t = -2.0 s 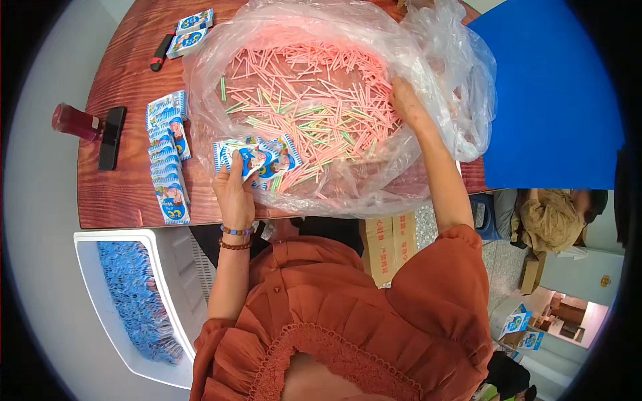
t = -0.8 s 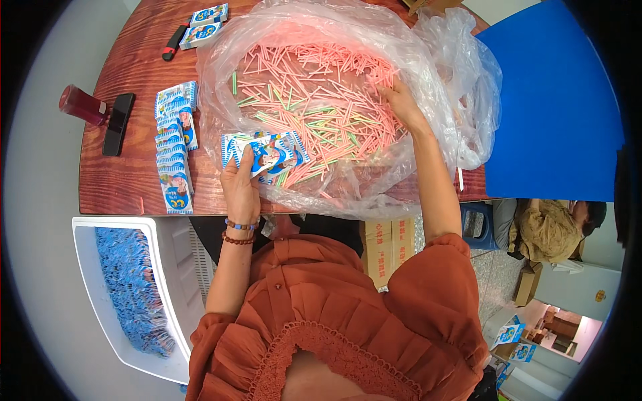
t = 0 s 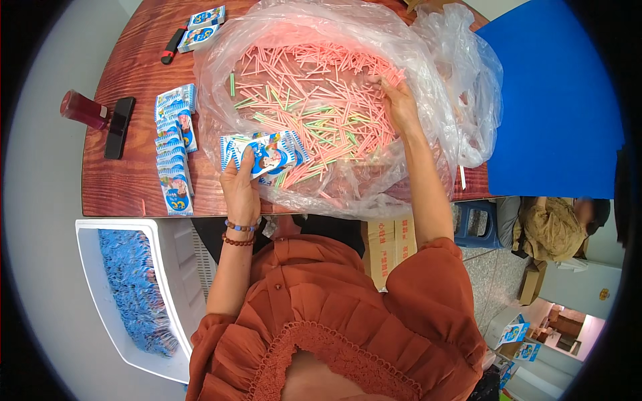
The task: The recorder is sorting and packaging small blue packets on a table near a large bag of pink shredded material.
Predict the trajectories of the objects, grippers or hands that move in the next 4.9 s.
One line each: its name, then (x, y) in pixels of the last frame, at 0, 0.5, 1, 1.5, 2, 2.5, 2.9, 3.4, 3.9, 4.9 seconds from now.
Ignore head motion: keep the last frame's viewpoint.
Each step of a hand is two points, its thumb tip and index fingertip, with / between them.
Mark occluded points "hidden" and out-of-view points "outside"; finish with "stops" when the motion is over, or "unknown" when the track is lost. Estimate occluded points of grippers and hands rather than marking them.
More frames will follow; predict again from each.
blue and white candy packet: (267, 156) (269, 143) (265, 140) (276, 140) (275, 134) (276, 126) (277, 121) (281, 114) (232, 154) hidden
stack of blue candy packets: (174, 165) (174, 165) (174, 165) (174, 165) (174, 165) (174, 165) (174, 165) (174, 165) (174, 165) (181, 138)
bunch of pink candy sticks: (389, 79) (365, 88) (305, 110) (303, 118) (302, 105) (297, 111) hidden hidden hidden hidden
left hand: (247, 152)/(251, 146) (249, 141)/(259, 143) (242, 137)/(255, 138) (253, 139)/(271, 140) (255, 133)/(270, 135) (255, 130)/(268, 121) (261, 124)/(272, 114) (258, 130)/(261, 112) (226, 155)/(229, 143) (199, 167)/(163, 165)
right hand: (383, 80)/(374, 76) (366, 83)/(351, 76) (308, 101)/(273, 105) (301, 114)/(273, 109) (299, 107)/(283, 105) (307, 109)/(288, 89) (297, 101)/(283, 82) (290, 114)/(280, 108) (245, 145)/(239, 134) (193, 111)/(181, 92)

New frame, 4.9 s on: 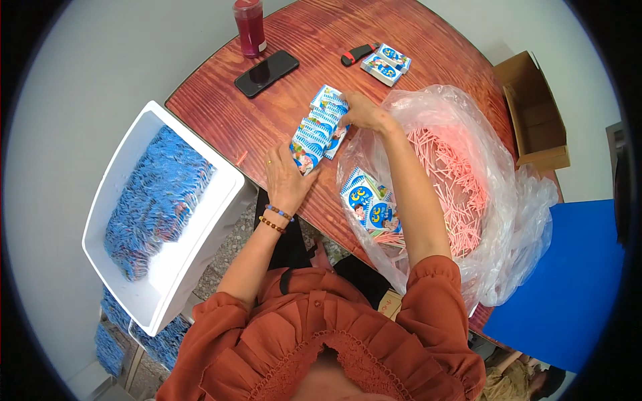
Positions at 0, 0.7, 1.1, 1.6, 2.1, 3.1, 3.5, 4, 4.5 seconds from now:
stack of blue candy packets: (316, 133) (285, 172) (286, 166) (278, 162) (269, 162) (193, 185) (181, 184) (188, 180) (190, 178)
left hand: (316, 170)/(289, 142) (311, 191)/(260, 153) (310, 181)/(267, 150) (309, 166)/(268, 144) (300, 179)/(282, 161) (225, 197)/(217, 190) (227, 192)/(219, 188) (224, 194)/(218, 193) (227, 193)/(221, 195)
right hand: (340, 122)/(340, 97) (302, 158)/(300, 146) (291, 183)/(298, 140) (292, 171)/(295, 142) (295, 156)/(305, 136) (218, 184)/(221, 165) (221, 178)/(217, 175) (233, 197)/(238, 198) (201, 172)/(200, 168)

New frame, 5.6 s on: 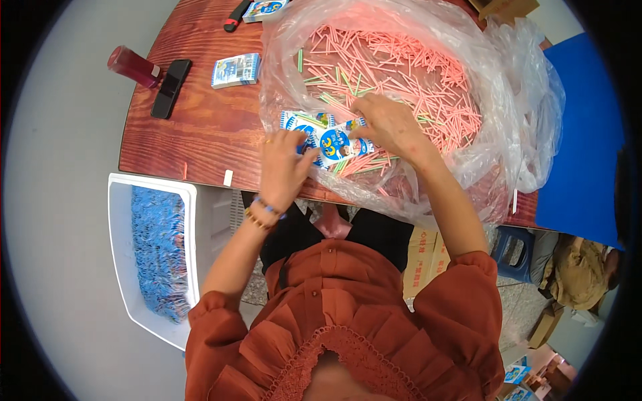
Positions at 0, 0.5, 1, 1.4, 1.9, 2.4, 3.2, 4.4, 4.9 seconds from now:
blue and white candy packet: (343, 142) (340, 133) (334, 146) (323, 143) (328, 158) (303, 144) (307, 148) (333, 139) (340, 136)
bunch of pink and green candy sticks: hidden hidden hidden hidden hidden hidden (404, 131) (428, 97) (431, 97)
left hand: (316, 149)/(307, 144) (322, 126)/(324, 122) (309, 138)/(315, 137) (293, 135)/(306, 133) (302, 144)/(314, 142) (279, 141)/(292, 141) (281, 141)/(296, 136) (306, 133)/(320, 128) (313, 130)/(325, 127)
right hand: (356, 128)/(363, 116) (353, 127)/(355, 129) (343, 139)/(340, 141) (355, 150)/(355, 126) (334, 183)/(325, 168) (405, 157)/(398, 141) (403, 143)/(401, 134) (418, 96)/(410, 90) (427, 91)/(417, 96)

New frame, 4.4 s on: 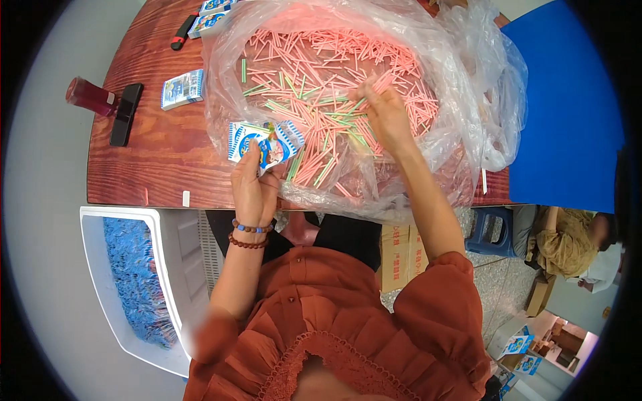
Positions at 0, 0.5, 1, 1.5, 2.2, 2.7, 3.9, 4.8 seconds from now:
blue and white candy packet: (277, 146) (284, 142) (280, 137) (278, 143) (253, 119) (190, 109) (184, 108) (184, 108)
bunch of pink and green candy sticks: (375, 88) (378, 88) (367, 93) (309, 110) hidden hidden hidden hidden
blue and white candy packet: hidden hidden hidden hidden hidden (258, 151) (255, 136) (277, 148)
left hand: (251, 144)/(266, 136) (258, 140)/(271, 134) (255, 137)/(269, 134) (254, 136)/(272, 130) (236, 132)/(247, 117) (177, 110)/(180, 105) (245, 136)/(239, 125) (254, 144)/(258, 138)
right hand: (364, 89)/(356, 84) (373, 82)/(363, 90) (350, 92)/(346, 85) (292, 112)/(284, 104) (275, 111)/(271, 104) (261, 107)/(266, 109) (283, 126)/(286, 118) (289, 140)/(289, 143)

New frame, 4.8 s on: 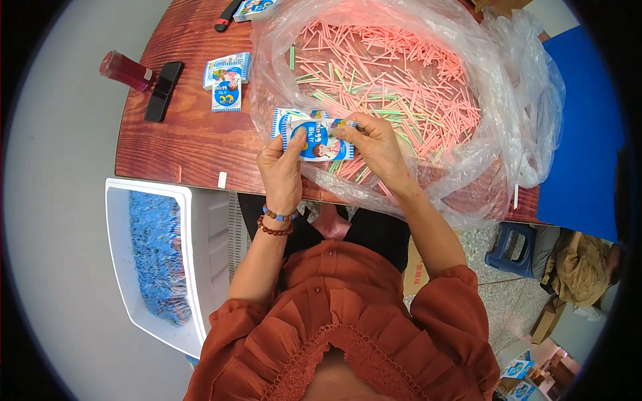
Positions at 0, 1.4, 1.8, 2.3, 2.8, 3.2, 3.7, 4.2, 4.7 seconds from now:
blue and white candy packet: (323, 139) (296, 160) (276, 158) (273, 157) (272, 156) (301, 141) (338, 119) (338, 124) (343, 118)
bunch of pink and green candy sticks: hidden hidden hidden (344, 168) (369, 119) (394, 101) (420, 95) (395, 112) (394, 104)
left hand: (299, 133)/(303, 128) (268, 152)/(284, 151) (249, 153)/(269, 151) (246, 155)/(263, 153) (249, 152)/(264, 149) (279, 135)/(293, 131) (312, 116)/(325, 122) (315, 117)/(330, 119) (318, 114)/(334, 113)
right hand: (335, 133)/(334, 136) (362, 165)/(356, 156) (363, 169)/(345, 148) (354, 164)/(349, 157) (364, 124)/(357, 121) (383, 104)/(376, 107) (427, 88)/(418, 78) (394, 104)/(380, 94) (376, 100)/(378, 72)

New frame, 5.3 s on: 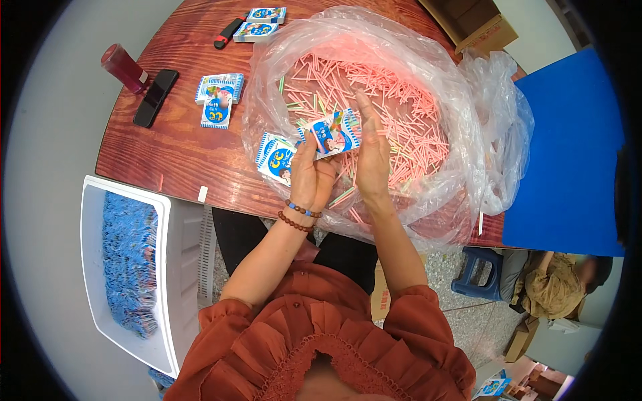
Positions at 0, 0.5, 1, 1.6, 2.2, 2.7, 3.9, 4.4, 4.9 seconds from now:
blue and white candy packet: (332, 134) (361, 129) (355, 145) (212, 132) (216, 113) stops
blue and white candy packet: (281, 161) (281, 161) (281, 161) (281, 161) (285, 165) (285, 158) (303, 178) (296, 178) (268, 171)
left hand: (306, 132)/(321, 125) (333, 132)/(346, 124) (349, 149)/(348, 134) (216, 131)/(216, 128) (211, 108)/(198, 104) (276, 157)/(268, 147) (276, 169)/(283, 164) (263, 165)/(278, 164) (244, 165)/(258, 164)
right hand: (372, 119)/(362, 94) (374, 134)/(368, 130) (367, 145)/(360, 140) (351, 153)/(357, 155) (311, 167)/(322, 161) (317, 155)/(317, 152) (313, 169)/(309, 172) (307, 195)/(308, 182) (315, 141)/(329, 127)

